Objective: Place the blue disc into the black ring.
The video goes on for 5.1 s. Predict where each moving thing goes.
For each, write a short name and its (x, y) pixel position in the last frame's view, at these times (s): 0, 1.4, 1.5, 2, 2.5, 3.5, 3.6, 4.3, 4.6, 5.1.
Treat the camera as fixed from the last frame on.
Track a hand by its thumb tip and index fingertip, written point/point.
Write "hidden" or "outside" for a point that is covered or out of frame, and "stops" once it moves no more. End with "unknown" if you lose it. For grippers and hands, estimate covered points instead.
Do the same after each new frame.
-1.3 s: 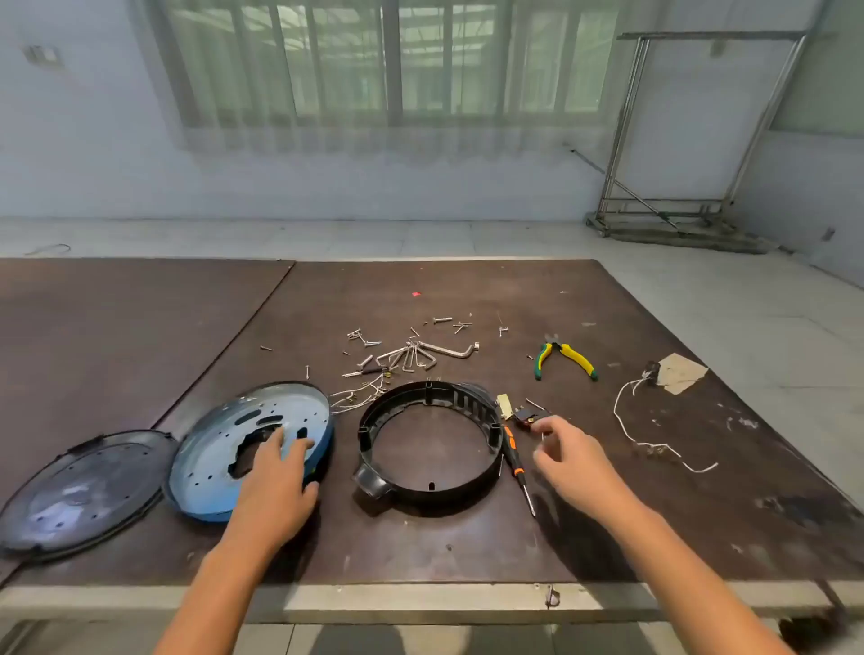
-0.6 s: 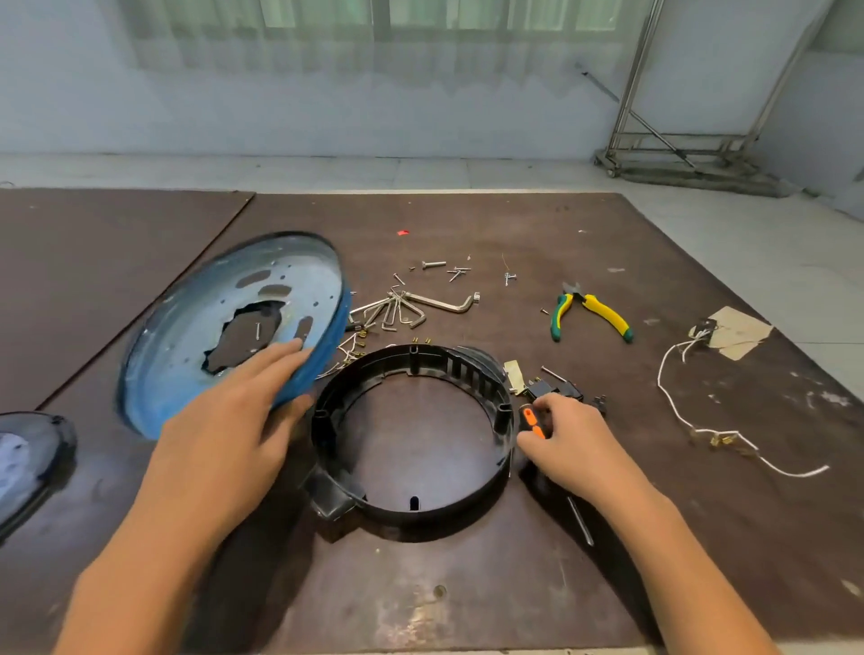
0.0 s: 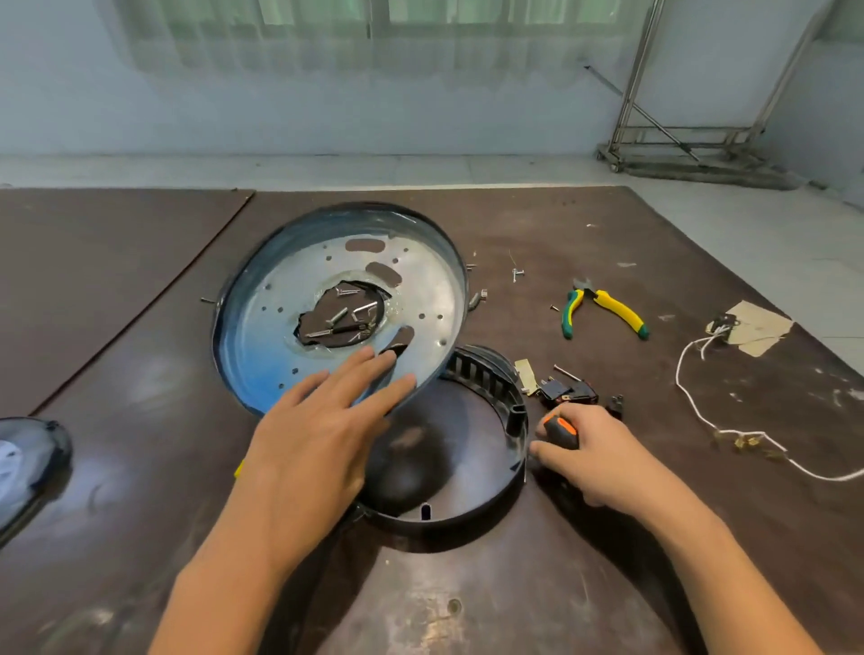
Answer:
blue metal disc: (340, 311) (200, 406) stops
black plastic ring: (432, 452) (432, 452) (432, 452) (419, 436) (416, 406) (362, 358) (364, 357) (393, 358) (412, 370) (454, 402)
orange and black screwdriver: (564, 435) (574, 430) (571, 429) (569, 428) (574, 433) (564, 431) (564, 431) (560, 431) (582, 403) (566, 408)
long silver screw: hidden hidden hidden hidden hidden hidden hidden hidden (540, 420) (530, 382)
left hand: (369, 437)/(407, 382) (260, 450)/(264, 405) (265, 447)/(265, 406) (479, 531)/(470, 468) (452, 470)/(438, 469) (290, 356)/(326, 354) (298, 354)/(331, 355) (347, 380)/(374, 368) (344, 419)/(379, 417) (473, 457)/(441, 340)
right hand: (529, 440)/(538, 434) (548, 443)/(556, 440) (549, 444)/(556, 442) (550, 447)/(549, 434) (552, 449)/(551, 441) (529, 452)/(543, 444) (530, 451)/(545, 443) (543, 441)/(546, 443) (537, 388)/(532, 397) (535, 351)/(524, 356)

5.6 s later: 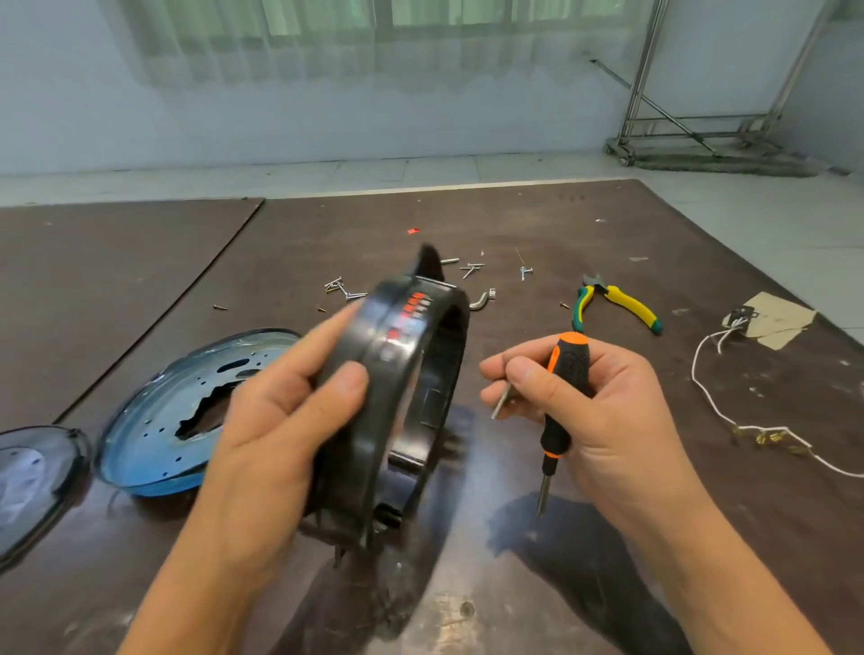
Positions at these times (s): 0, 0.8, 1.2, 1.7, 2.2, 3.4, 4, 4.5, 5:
blue metal disc: (200, 409) (200, 409) (200, 409) (200, 409) (164, 398) (340, 335) (433, 348) (417, 365) (402, 436)
black plastic ring: (391, 405) (399, 382) (402, 409) (413, 452) (446, 543) stops
orange and black screwdriver: (560, 405) (561, 397) (575, 424) (617, 460) (572, 426) (562, 423) (580, 406) (611, 423) (585, 440)
long silver screw: (501, 401) (510, 396) (528, 429) (592, 491) (551, 458) (550, 455) (571, 428) (591, 404) (563, 445)
left hand: (370, 378)/(380, 304) (403, 402)/(413, 300) (464, 472)/(489, 380) (435, 537)/(502, 493) (278, 418)/(280, 381) (362, 427)/(375, 411) (403, 463)/(417, 460) (362, 476)/(396, 469) (379, 539)/(411, 532)
right hand: (514, 362)/(500, 361) (520, 353)/(515, 361) (516, 392)/(520, 408) (557, 462)/(582, 478) (526, 418)/(543, 431) (520, 419)/(534, 436) (547, 412)/(554, 434) (564, 378)/(547, 365) (530, 411)/(521, 403)

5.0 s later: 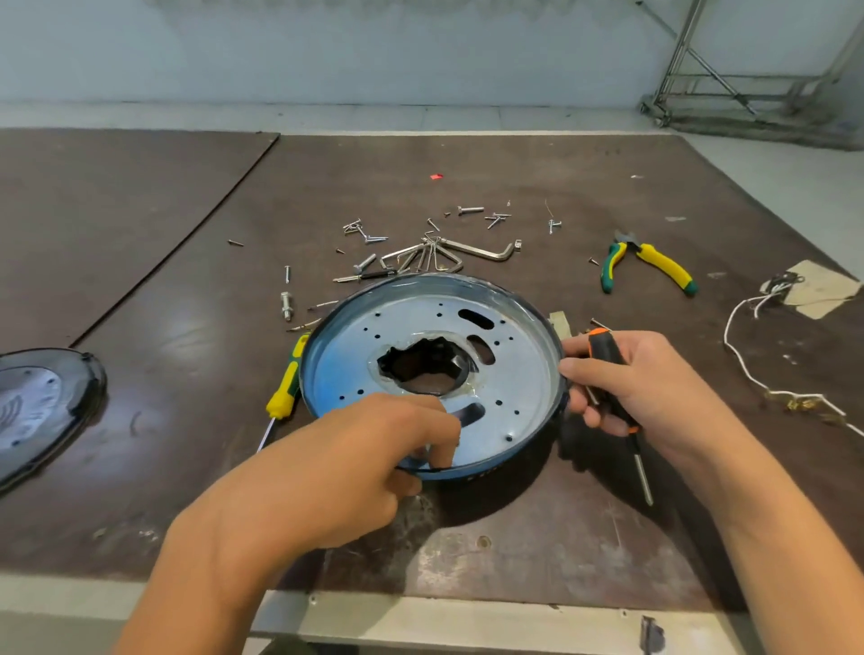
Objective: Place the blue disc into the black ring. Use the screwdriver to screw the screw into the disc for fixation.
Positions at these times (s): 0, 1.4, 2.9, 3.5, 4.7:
orange and black screwdriver: (616, 392) (543, 386) (589, 356) (587, 363) (511, 394)
long silver screw: (591, 396) (505, 432) hidden hidden hidden
left hand: (403, 471)/(438, 465) (500, 476)/(514, 425) (488, 460)/(521, 424) (490, 465)/(534, 418) (479, 465)/(473, 455)
right hand: (560, 360)/(550, 352) (490, 417)/(503, 402) (546, 354)/(546, 327) (553, 375)/(536, 360) (483, 433)/(516, 421)

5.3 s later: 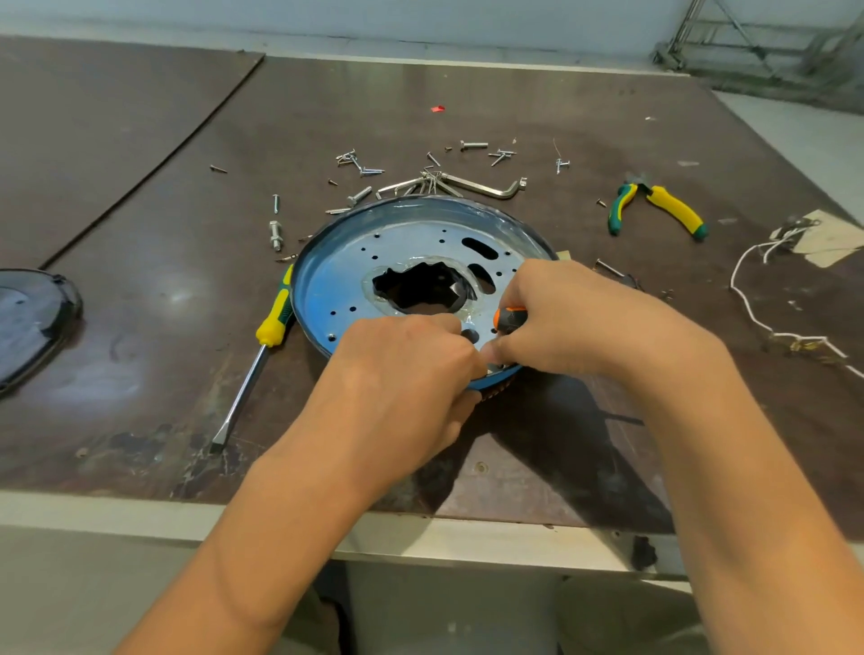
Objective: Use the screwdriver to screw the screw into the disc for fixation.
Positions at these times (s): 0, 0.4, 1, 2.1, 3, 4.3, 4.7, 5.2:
orange and black screwdriver: (510, 320) (512, 321) (510, 320) (560, 332) (540, 306) (623, 349) (628, 358) (633, 373)
left hand: (486, 379)/(489, 357) (497, 390)/(496, 367) (504, 386)/(502, 367) (504, 391)/(499, 375) (503, 378)/(505, 358) (489, 376)/(501, 358) (513, 385)/(515, 377) (521, 352)/(525, 354)
right hand: (471, 353)/(508, 334) (486, 352)/(515, 345) (466, 345)/(529, 335) (496, 354)/(512, 350) (489, 347)/(506, 343) (554, 301)/(549, 297) (552, 307)/(544, 296) (546, 252)/(548, 294)

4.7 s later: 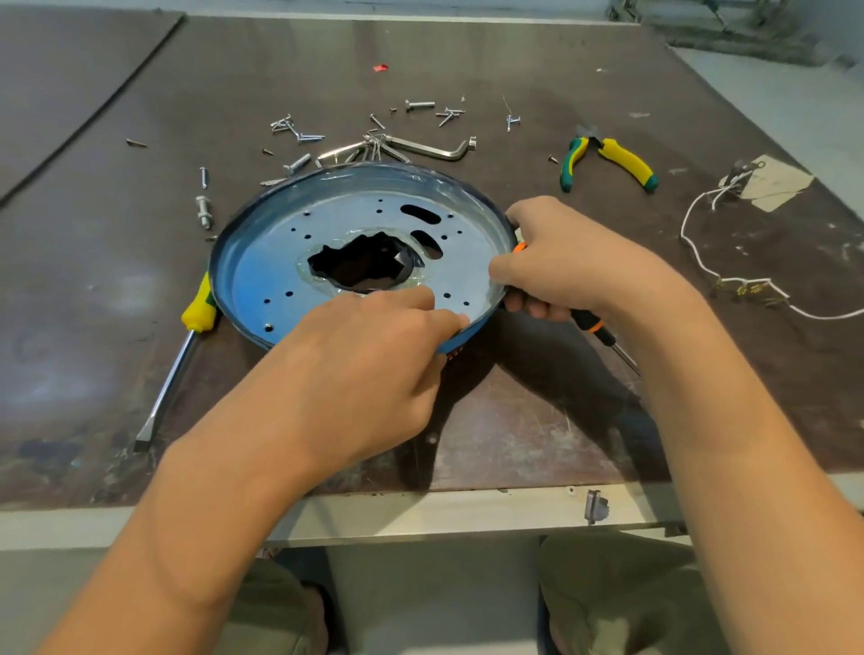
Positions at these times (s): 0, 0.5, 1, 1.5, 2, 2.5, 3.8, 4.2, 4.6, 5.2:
blue metal disc: (365, 263) (362, 261) (361, 267) (382, 287) (382, 291) (376, 282) stops
orange and black screwdriver: (578, 313) (583, 328) (595, 334) (626, 350) (658, 343) (582, 212) (512, 236) (522, 231) (482, 246) (492, 242)
left hand: (452, 348)/(458, 340) (465, 314)/(469, 317) (465, 313)/(463, 324) (494, 342)/(484, 351) (479, 302)/(493, 310) (463, 397)/(483, 344) (454, 391)/(481, 339) (453, 391)/(480, 334) stops
right hand: (499, 266)/(492, 256) (488, 208)/(495, 254) (497, 265)/(495, 271) (526, 289)/(519, 289) (536, 265)/(545, 269) (589, 121)/(609, 44) (493, 184)/(487, 136) (502, 193)/(500, 131) (476, 180)/(446, 171) (450, 183)/(491, 161)

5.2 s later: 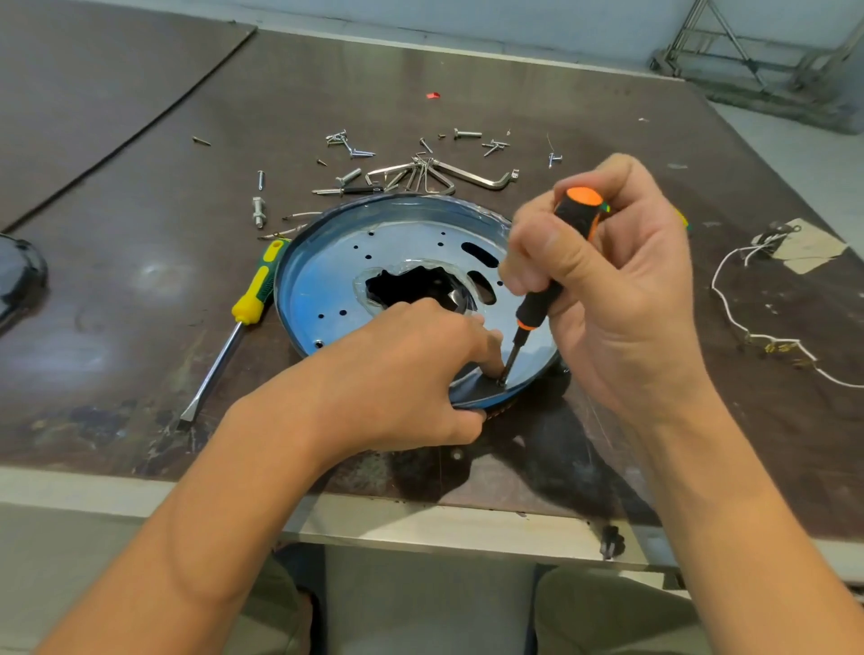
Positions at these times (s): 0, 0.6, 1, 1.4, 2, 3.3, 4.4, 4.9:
orange and black screwdriver: (549, 277) (539, 273) (531, 273) (544, 280) (537, 275) (550, 282) (546, 278) (565, 291)
right hand: (517, 220)/(558, 204) (570, 188)/(518, 186) (544, 202)/(515, 191) (539, 204)/(539, 197) (582, 174)/(521, 184) (563, 204)/(538, 190) (581, 198)/(527, 190) (573, 198)/(564, 201)

